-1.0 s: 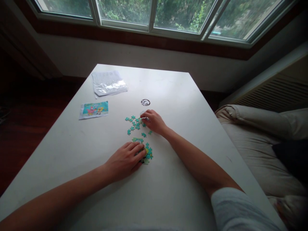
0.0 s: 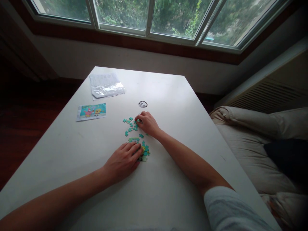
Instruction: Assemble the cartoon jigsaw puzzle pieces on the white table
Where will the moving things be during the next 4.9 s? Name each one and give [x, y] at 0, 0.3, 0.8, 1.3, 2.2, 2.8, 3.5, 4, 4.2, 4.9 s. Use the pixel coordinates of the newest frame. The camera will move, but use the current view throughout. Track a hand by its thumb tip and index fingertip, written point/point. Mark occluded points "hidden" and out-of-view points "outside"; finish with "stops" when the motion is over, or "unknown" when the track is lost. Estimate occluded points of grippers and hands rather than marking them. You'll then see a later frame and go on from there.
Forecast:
small teal jigsaw piece: [138, 121] [138, 121] [138, 122] [138, 121] [155, 110] stops
left hand: [139, 160]/[145, 151] [139, 161]/[144, 151] [138, 159]/[144, 150] [138, 158]/[143, 149] [136, 156]/[141, 150] stops
right hand: [137, 122]/[135, 121] [137, 122]/[136, 122] [136, 124]/[135, 122] [138, 121]/[136, 121] [156, 110]/[154, 109] [154, 113]/[151, 112] [156, 112]/[154, 111] stops

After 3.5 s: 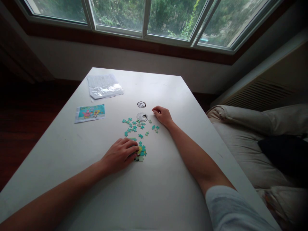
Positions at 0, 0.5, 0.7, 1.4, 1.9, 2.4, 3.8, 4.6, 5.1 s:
small teal jigsaw piece: [154, 112] [154, 112] [153, 112] [154, 112] [154, 112] hidden [148, 134] [129, 139] [121, 148]
left hand: [137, 154]/[141, 150] [136, 154]/[141, 150] [136, 154]/[141, 150] [136, 154]/[141, 150] [136, 153]/[141, 150] [137, 154]/[141, 151] [128, 140]/[133, 141] [129, 140]/[127, 139] [120, 147]/[120, 147]
right hand: [155, 111]/[153, 111] [155, 112]/[153, 111] [155, 112]/[152, 111] [155, 112]/[152, 112] [155, 112]/[153, 112] [159, 132]/[155, 129] [151, 138]/[149, 135] [131, 142]/[135, 140] [128, 153]/[128, 149]

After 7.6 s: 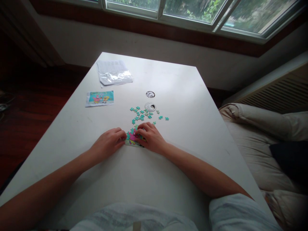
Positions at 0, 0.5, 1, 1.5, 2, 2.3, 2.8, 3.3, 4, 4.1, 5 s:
partly assembled cartoon jigsaw puzzle: [135, 138] [135, 138] [135, 138] [135, 138] [141, 139] [143, 138] [145, 139] [144, 139] [144, 139] [144, 139] [146, 140]
turquoise jigsaw piece: hidden hidden hidden hidden hidden hidden [150, 119] [151, 120] [150, 118] [150, 118] [142, 125]
left hand: [123, 141]/[125, 141] [122, 142]/[125, 143] [124, 141]/[125, 142] [126, 141]/[123, 145] [126, 142]/[124, 145] [130, 142]/[127, 145] [131, 146]/[133, 146] [128, 138]/[130, 139] [127, 138]/[129, 138] [127, 138]/[129, 139] [131, 151]/[140, 148]
right hand: [135, 139]/[135, 135] [136, 139]/[135, 135] [136, 139]/[135, 135] [136, 139]/[136, 135] [146, 128]/[146, 128] [150, 122]/[146, 119] [150, 122]/[149, 120] [151, 122]/[151, 122] [153, 120]/[149, 120] [153, 120]/[149, 120] [143, 128]/[142, 124]

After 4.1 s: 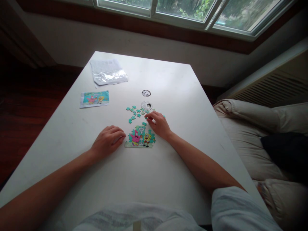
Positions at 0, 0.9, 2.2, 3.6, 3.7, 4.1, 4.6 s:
turquoise jigsaw piece: [146, 117] [138, 124] [134, 132] hidden hidden hidden hidden
left hand: [123, 137]/[125, 138] [128, 151]/[136, 147] [129, 153]/[138, 149] [129, 151]/[135, 150] [128, 149]/[134, 148] [127, 144]/[131, 142] [124, 138]/[127, 138]
right hand: [148, 119]/[145, 119] [139, 126]/[138, 123] [135, 133]/[133, 132] [153, 114]/[151, 114] [153, 115]/[150, 115] [145, 124]/[144, 122] [145, 125]/[144, 124]

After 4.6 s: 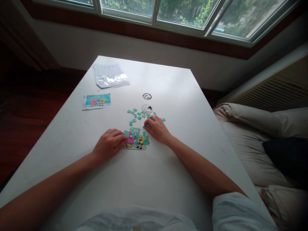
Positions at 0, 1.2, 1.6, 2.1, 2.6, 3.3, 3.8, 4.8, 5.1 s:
partly assembled cartoon jigsaw puzzle: [136, 139] [137, 140] [137, 139] [138, 138] [138, 139] [135, 138] [128, 134] [125, 131] [126, 130]
teal green jigsaw piece: [145, 126] [145, 124] [145, 124] [145, 123] [138, 128] [143, 126] [142, 126] [143, 127] [141, 131]
left hand: [125, 140]/[128, 140] [127, 143]/[131, 143] [124, 143]/[128, 143] [135, 164]/[140, 159] [134, 160]/[139, 155] [131, 155]/[136, 153] [129, 150]/[133, 146] [126, 145]/[132, 141] [127, 146]/[133, 141]
right hand: [146, 127]/[145, 127] [146, 124]/[146, 121] [146, 123]/[146, 120] [145, 123]/[145, 120] [139, 130]/[139, 127] [145, 126]/[145, 126] [146, 126]/[141, 125] [146, 126]/[141, 126] [144, 129]/[139, 129]

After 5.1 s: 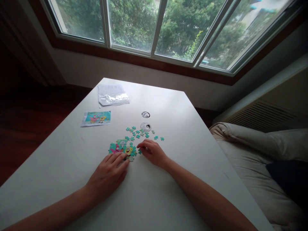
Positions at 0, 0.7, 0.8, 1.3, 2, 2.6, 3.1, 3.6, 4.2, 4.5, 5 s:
pale green jigsaw piece: hidden hidden hidden hidden hidden hidden hidden [143, 137] [144, 139] [146, 143] [148, 145]
left hand: [123, 169]/[130, 163] [124, 168]/[130, 162] [124, 168]/[130, 162] [124, 168]/[130, 163] [124, 168]/[130, 163] [125, 170]/[131, 165] [127, 169]/[134, 164] [126, 167]/[132, 161] [125, 165]/[131, 160] [125, 164]/[130, 159] [129, 163]/[134, 159]
right hand: [142, 149]/[138, 149] [140, 151]/[137, 152] [140, 151]/[138, 152] [140, 156]/[138, 151] [138, 156]/[138, 152] [143, 148]/[142, 150] [149, 137]/[147, 135] [145, 139]/[142, 137] [150, 139]/[147, 136] [150, 143]/[147, 143] [153, 153]/[149, 146]

